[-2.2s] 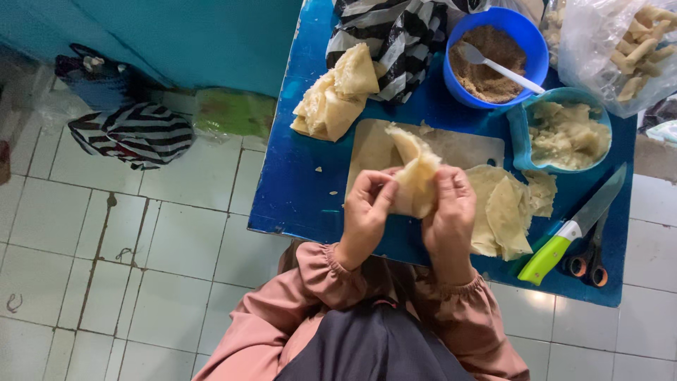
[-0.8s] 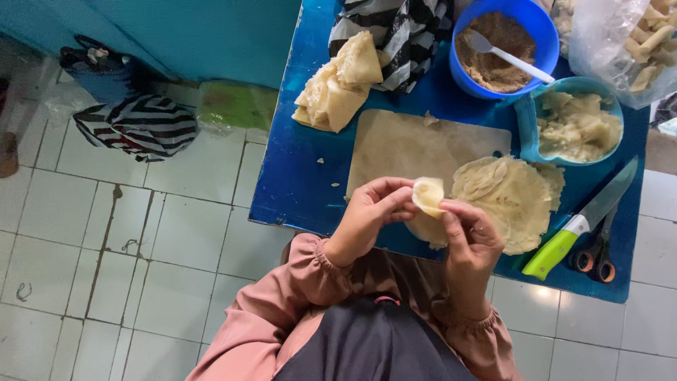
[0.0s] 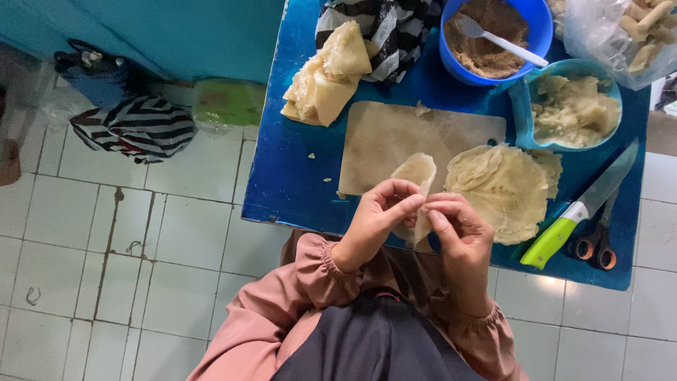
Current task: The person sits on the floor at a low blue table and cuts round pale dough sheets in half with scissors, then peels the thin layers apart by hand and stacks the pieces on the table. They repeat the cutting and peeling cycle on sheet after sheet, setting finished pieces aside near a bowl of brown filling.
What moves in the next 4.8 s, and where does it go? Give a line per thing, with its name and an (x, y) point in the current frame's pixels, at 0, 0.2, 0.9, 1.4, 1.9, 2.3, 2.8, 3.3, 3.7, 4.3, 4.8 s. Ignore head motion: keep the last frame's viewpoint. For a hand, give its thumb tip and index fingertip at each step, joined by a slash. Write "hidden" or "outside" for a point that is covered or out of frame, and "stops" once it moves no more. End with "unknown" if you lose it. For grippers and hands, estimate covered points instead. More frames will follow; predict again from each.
round pale dough sheet: (417, 190) (415, 192) (412, 191) (410, 199) (418, 200) (418, 193) (373, 186) (248, 176) (381, 224) (406, 154) (412, 146)
round pale dough sheet: hidden hidden hidden hidden hidden hidden hidden (448, 138) (410, 146) hidden hidden
left hand: (415, 200)/(418, 194) (416, 207)/(417, 203) (415, 201)/(412, 199) (411, 197)/(410, 198) (402, 189)/(404, 191) (414, 201)/(420, 178) (315, 171)/(333, 158) (229, 168)/(235, 155) (378, 178)/(388, 170) (400, 135)/(405, 102) (453, 214)/(455, 205)
right hand: (435, 213)/(430, 210) (433, 206)/(433, 201) (431, 204)/(428, 201) (433, 205)/(429, 205) (450, 209)/(450, 207) (462, 193)/(450, 179) (461, 202)/(455, 192) (434, 167)/(433, 155) (426, 198)/(412, 197) (454, 160)/(470, 133) (514, 202)/(518, 199)

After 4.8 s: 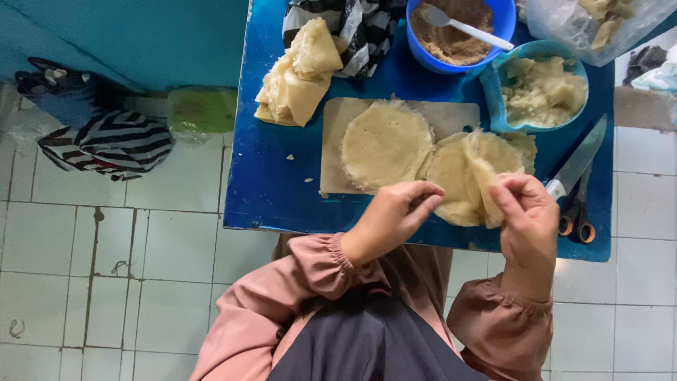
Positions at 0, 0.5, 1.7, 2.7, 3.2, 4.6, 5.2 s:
round pale dough sheet: (489, 175) (474, 171) (474, 183) (400, 173) (403, 164) (385, 145) (385, 145)
round pale dough sheet: hidden hidden hidden (504, 173) (504, 173) (511, 177) (445, 181)
left hand: (436, 203)/(438, 194) (438, 184)/(453, 192) (445, 190)/(460, 184) (391, 157)/(397, 134) (376, 160)/(373, 150) (442, 188)/(444, 175) (423, 170)/(437, 170)
right hand: (495, 186)/(498, 183) (445, 201)/(455, 195) (496, 192)/(501, 172) (417, 166)/(418, 147) (423, 179)/(435, 123) (523, 177)/(521, 175) (475, 183)/(478, 180)

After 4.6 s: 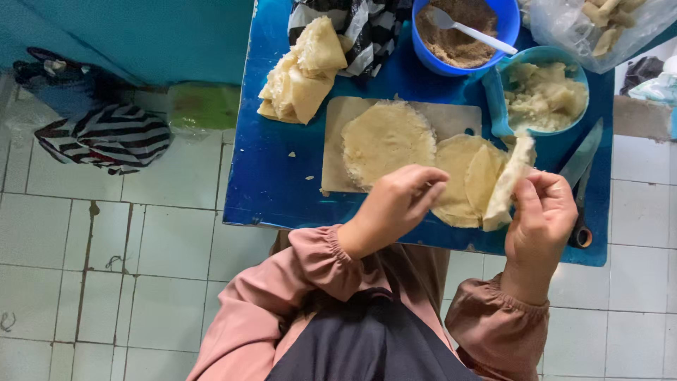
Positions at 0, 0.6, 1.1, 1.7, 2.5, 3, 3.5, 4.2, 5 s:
round pale dough sheet: (511, 180) (445, 182) (406, 157) (400, 178) (388, 143) (388, 143) (388, 143) (388, 143) hidden
round pale dough sheet: hidden hidden (515, 175) (502, 179) (502, 179) (477, 177) (456, 188) (382, 200) (384, 148)
left hand: (442, 189)/(445, 176) (423, 171)/(438, 171) (354, 137)/(372, 128) (390, 155)/(399, 138) (355, 130)/(353, 104) (426, 198)/(426, 192) (433, 182)/(442, 173) (396, 176)/(393, 189) (366, 122)/(362, 118)
right hand: (522, 181)/(521, 179) (475, 185)/(478, 182) (583, 196)/(578, 187) (426, 156)/(428, 153) (455, 169)/(465, 169) (464, 203)/(471, 194) (460, 214)/(467, 201) (401, 198)/(406, 183) (416, 121)/(420, 121)

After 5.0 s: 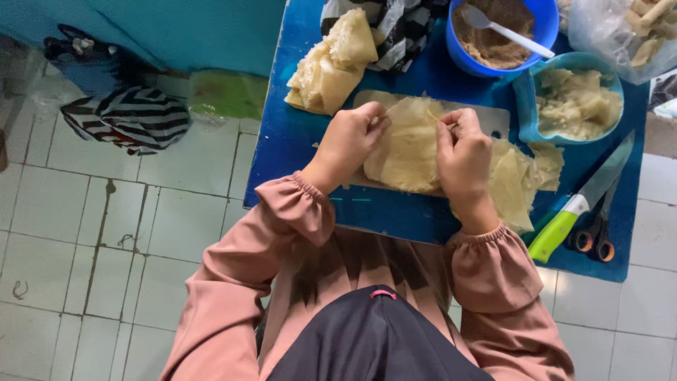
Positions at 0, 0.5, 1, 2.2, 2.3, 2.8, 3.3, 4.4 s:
round pale dough sheet: (409, 145) (408, 144) (412, 130) (412, 130) (412, 130) (412, 130) (412, 130) hidden
round pale dough sheet: (511, 190) (511, 190) (507, 185) (436, 169) (417, 175) (408, 203) (413, 175) (409, 138)
left hand: (390, 118)/(386, 115) (391, 121)/(391, 100) (413, 157)/(412, 137) (421, 182)/(437, 166) (411, 173)/(421, 159) (390, 198)/(396, 182) (400, 161)/(398, 155) (442, 189)/(442, 184)
right hand: (441, 121)/(444, 122) (443, 129)/(449, 129) (487, 201)/(504, 199) (406, 216)/(405, 199) (426, 212)/(430, 193) (446, 194)/(433, 170) (455, 170)/(463, 160) (471, 199)/(476, 197)

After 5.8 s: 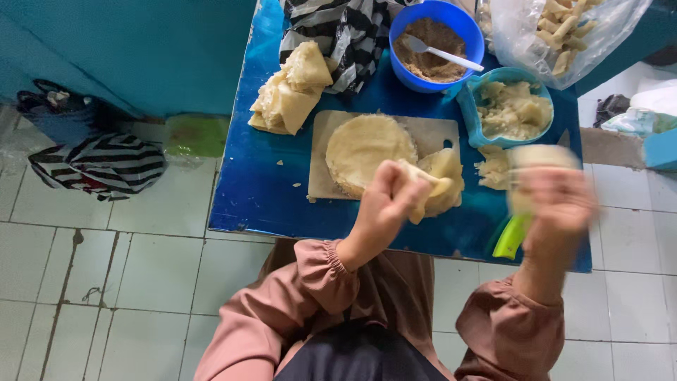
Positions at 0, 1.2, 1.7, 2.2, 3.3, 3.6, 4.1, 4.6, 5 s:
round pale dough sheet: (542, 175) (400, 204) (371, 165) (370, 154) (353, 146) (353, 146) hidden hidden hidden
round pale dough sheet: (434, 184) hidden (433, 205) (433, 205) (401, 231) (404, 178) (384, 150) (380, 154) (374, 155)
left hand: (418, 185)/(412, 183) (413, 180)/(433, 172) (373, 149)/(378, 147) (359, 129)/(355, 129) (409, 214)/(426, 199) (373, 160)/(378, 152) (356, 122)/(352, 115) (351, 132)/(352, 116) (349, 141)/(345, 115)
right hand: (542, 180)/(539, 177) (443, 187)/(462, 146) (422, 160)/(435, 143) (406, 129)/(411, 114) (437, 200)/(418, 187) (432, 167)/(430, 150) (418, 128)/(420, 126) (418, 139)/(423, 126) (416, 155)/(430, 141)

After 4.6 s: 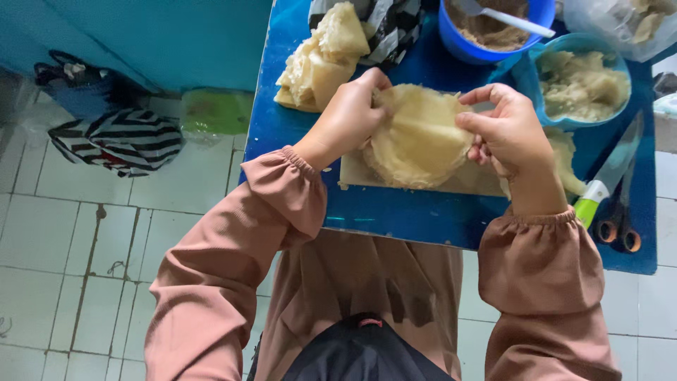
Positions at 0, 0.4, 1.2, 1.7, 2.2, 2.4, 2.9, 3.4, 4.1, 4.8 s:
green-handled kitchen knife: (599, 188) (599, 188) (599, 188) (599, 188) (599, 188) (599, 188) (597, 189) (640, 219) (421, 135) (420, 139)
round pale dough sheet: (562, 161) (562, 161) (493, 180) (435, 199) (417, 133) stops
left hand: (385, 110)/(386, 92) (384, 120)/(381, 90) (462, 196)/(470, 181) (425, 196)/(432, 179) (391, 131)/(392, 127) (385, 126)/(384, 106) (423, 205)/(428, 156) (408, 194)/(415, 183) (387, 110)/(398, 91) (416, 167)/(411, 108)
right hand: (459, 119)/(465, 104) (457, 137)/(475, 121) (509, 203)/(512, 194) (454, 214)/(456, 205) (448, 124)/(449, 124) (446, 120)/(451, 119) (555, 221)/(586, 204) (598, 230)/(646, 212) (426, 179)/(435, 130) (424, 196)/(437, 141)

